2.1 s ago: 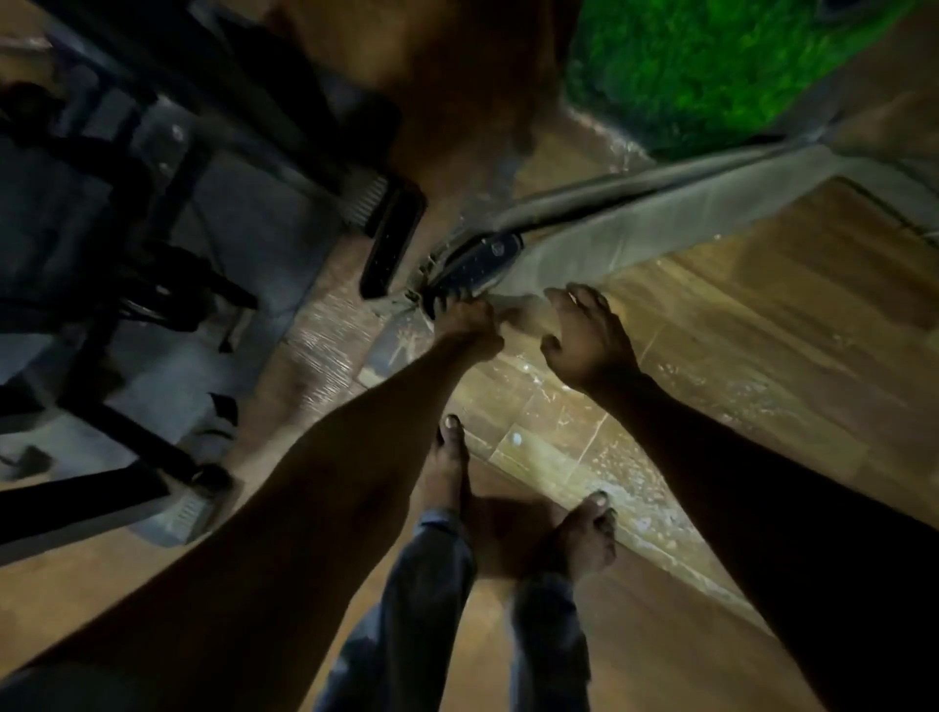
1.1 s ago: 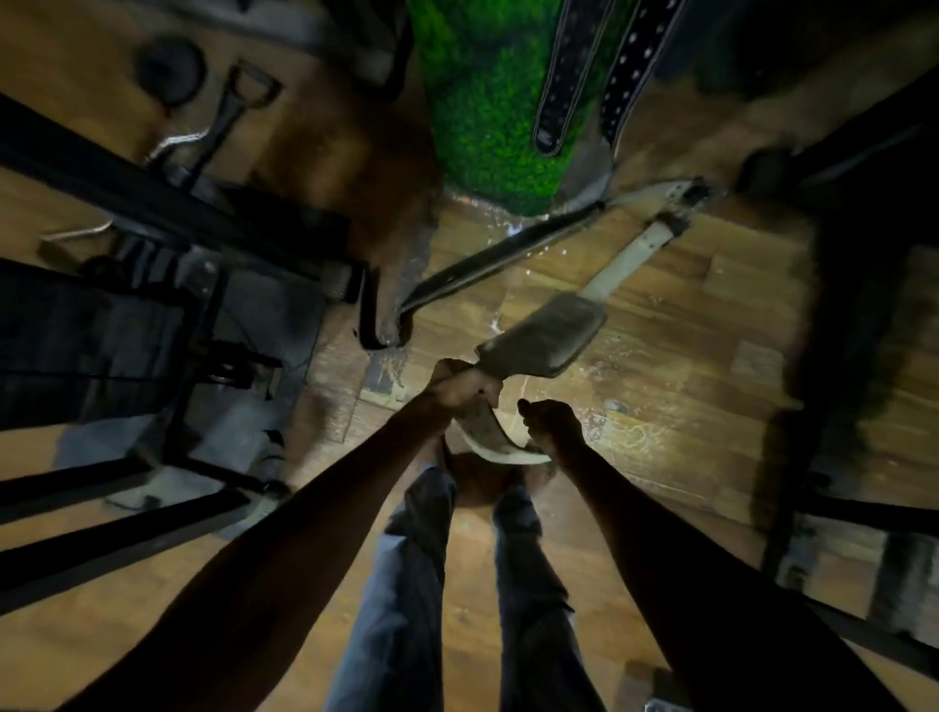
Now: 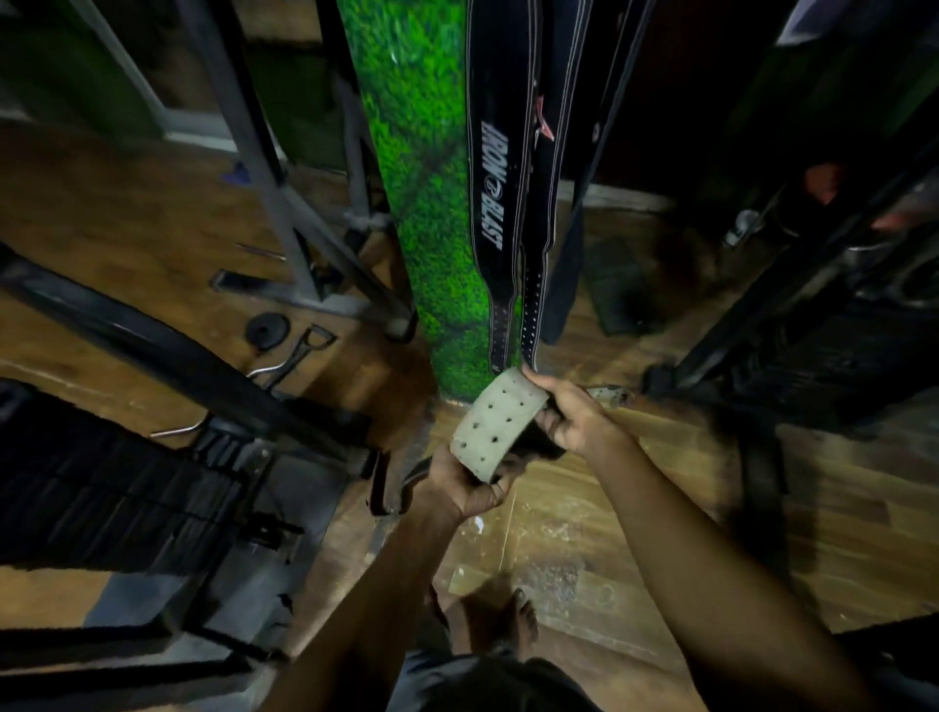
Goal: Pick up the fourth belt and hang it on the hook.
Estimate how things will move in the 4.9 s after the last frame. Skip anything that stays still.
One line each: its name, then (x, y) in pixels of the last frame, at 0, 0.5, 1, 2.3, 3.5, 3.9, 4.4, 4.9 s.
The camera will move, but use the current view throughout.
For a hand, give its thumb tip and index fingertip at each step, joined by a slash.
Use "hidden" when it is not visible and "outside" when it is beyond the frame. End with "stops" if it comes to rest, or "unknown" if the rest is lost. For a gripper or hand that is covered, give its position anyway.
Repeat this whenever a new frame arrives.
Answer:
black leather weightlifting belt: (509, 429) (415, 429) (324, 414) (340, 301) (343, 362) (379, 406) (353, 432) (315, 432)
left hand: (487, 430)/(513, 430) (438, 356)/(454, 338) (341, 308)/(366, 284) (327, 303)/(345, 306) (268, 277)/(288, 282) (321, 296)/(337, 294) (323, 314)/(329, 307) (322, 385)/(338, 348)
right hand: (518, 373)/(517, 381) (494, 316)/(479, 283) (434, 297)/(366, 358) (358, 338)/(358, 334) (345, 316)/(354, 299) (349, 293)/(364, 283) (338, 277)/(347, 301) (342, 210)/(346, 223)

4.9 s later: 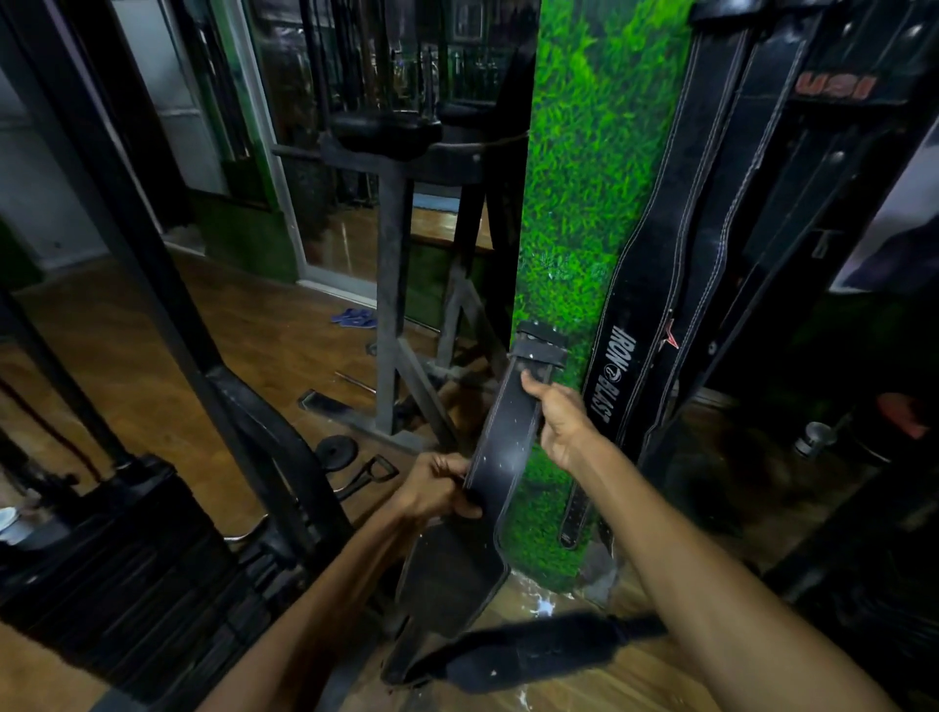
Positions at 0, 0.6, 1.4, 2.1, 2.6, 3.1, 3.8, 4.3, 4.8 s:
black leather weightlifting belt: (453, 570) (517, 566) (511, 561) (513, 502) (530, 442) (559, 332) (583, 190) (582, 252) (554, 346)
left hand: (466, 522)/(486, 490) (512, 379)/(510, 366) (542, 375)/(545, 349) (544, 321)/(546, 299) (522, 222)/(511, 185) outside/(590, 21) outside outside (581, 128)/(559, 150)
right hand: (516, 377)/(514, 387) (517, 396)/(517, 401) (580, 356)/(573, 314) (576, 234)/(571, 239) (570, 164)/(577, 175) (593, 54)/(648, 4) outside (626, 48)/outside (621, 194)/(624, 187)

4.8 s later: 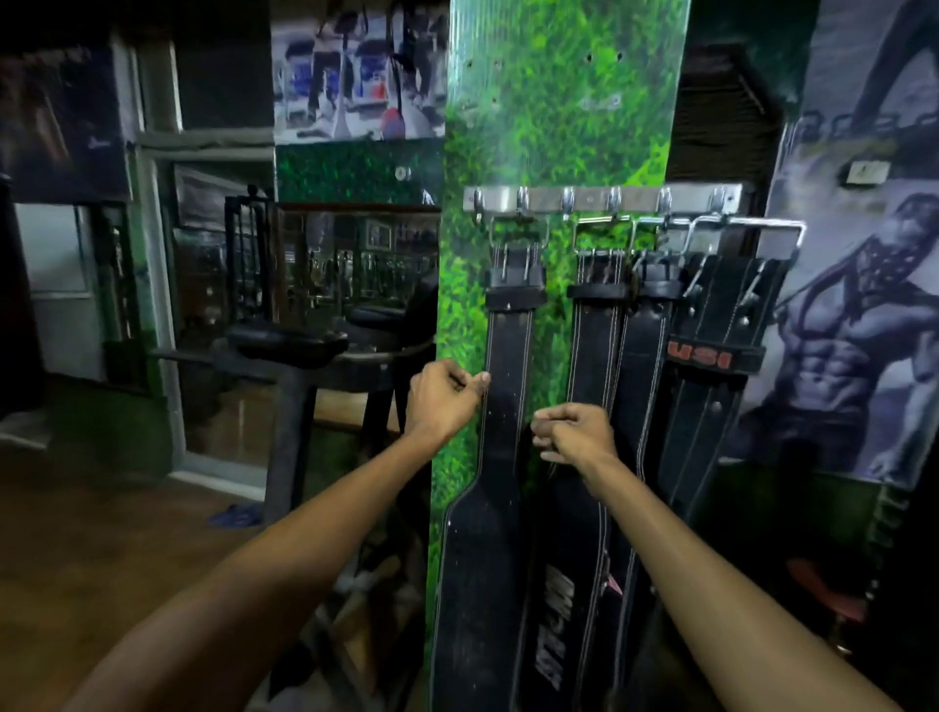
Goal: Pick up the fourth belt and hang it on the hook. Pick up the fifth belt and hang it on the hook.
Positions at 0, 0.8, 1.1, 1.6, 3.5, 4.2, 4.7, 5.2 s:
left hand: (488, 374)/(468, 394) outside outside outside outside outside outside outside
right hand: (534, 431)/(536, 424) outside outside outside outside outside outside outside

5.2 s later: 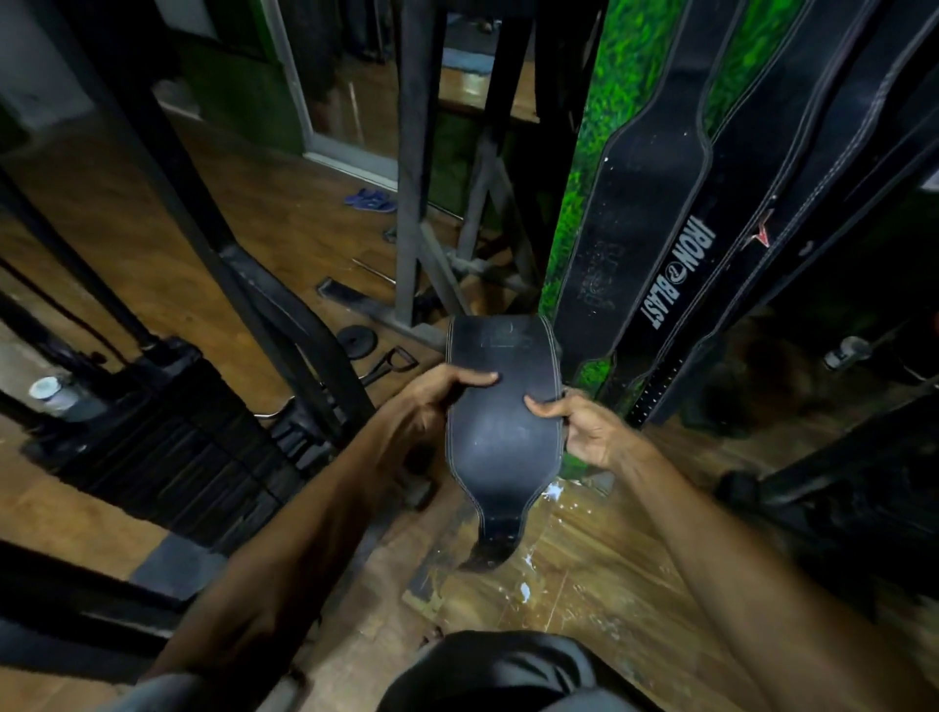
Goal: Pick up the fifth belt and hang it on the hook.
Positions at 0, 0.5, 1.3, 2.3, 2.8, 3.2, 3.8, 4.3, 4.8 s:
black leather weightlifting belt with white fleck: (503, 396) (500, 388) (476, 407) (485, 438) (481, 461) (471, 466) (492, 446) (499, 438) (487, 425)
left hand: (497, 382)/(505, 376) (483, 392)/(488, 375) (471, 340)/(470, 322) (484, 349)/(486, 320) (470, 284)/(460, 283) (490, 263)/(473, 264) (511, 238)/(507, 234) (546, 196)/(497, 211) (548, 186)/(504, 201)
right hand: (525, 409)/(515, 399) (511, 320)/(508, 323) (506, 288)/(487, 306) (484, 274)/(481, 265) (489, 295)/(496, 259) (510, 156)/(510, 141) outside outside outside

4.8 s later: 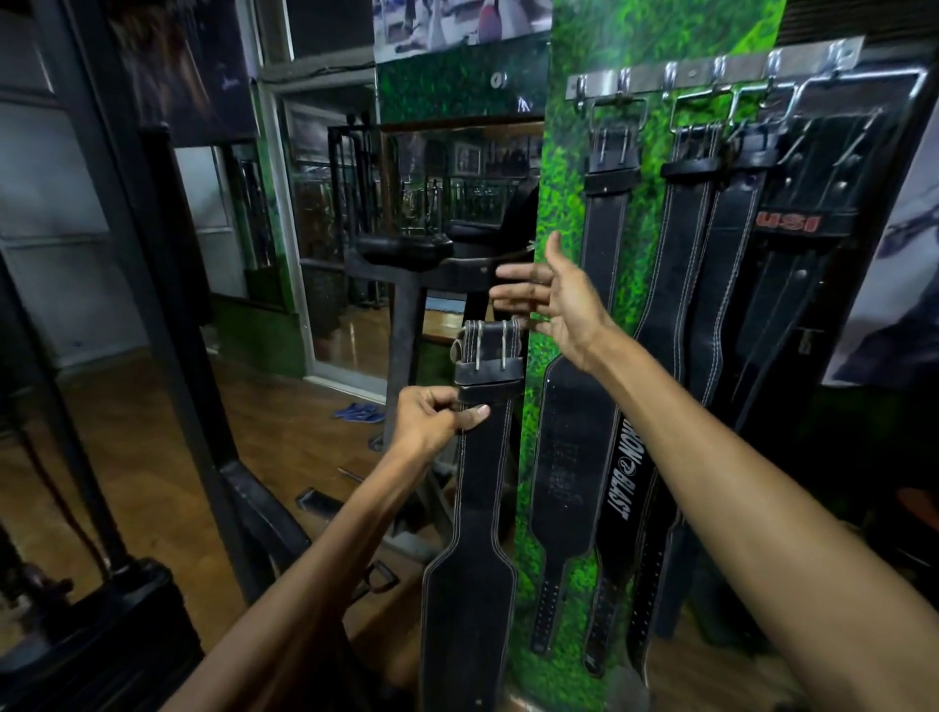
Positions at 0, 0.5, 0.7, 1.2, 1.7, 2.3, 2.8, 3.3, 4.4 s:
black leather weightlifting belt with white fleck: (467, 631) (457, 613) (460, 583) (489, 493) (524, 384) (531, 377) (539, 424) (528, 472) (579, 606)
left hand: (497, 408)/(468, 418) (497, 394)/(469, 399) (479, 373)/(461, 376) (500, 225)/(496, 249) (556, 99)/(547, 116) (563, 129)/(554, 140) (549, 259)/(542, 250) (536, 369)/(531, 344) (546, 550)/(541, 532)
right hand: (557, 235)/(499, 278) (501, 284)/(496, 303) (492, 250)/(493, 265) (516, 199)/(523, 216) (568, 160)/(591, 132) (578, 179)/(596, 152) (553, 293)/(564, 290) (544, 395)/(552, 354) (588, 598)/(611, 579)

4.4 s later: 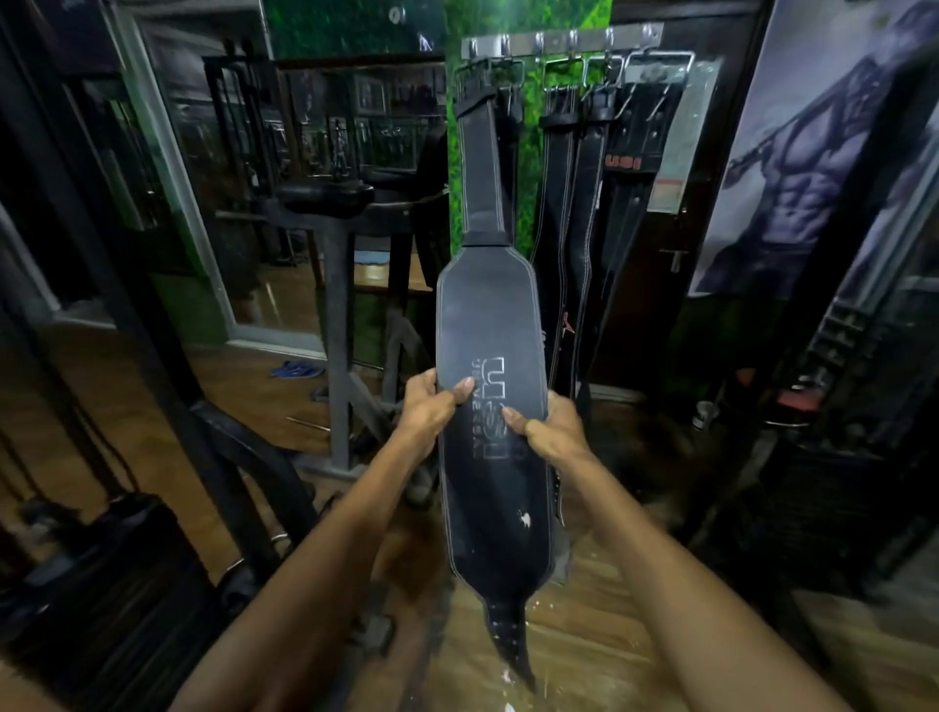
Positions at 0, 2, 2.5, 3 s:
black leather weightlifting belt with white fleck: (494, 418) (472, 422) (466, 426) (471, 440)
left hand: (472, 390)/(468, 381) outside unknown
right hand: (499, 411)/(512, 401) outside outside outside

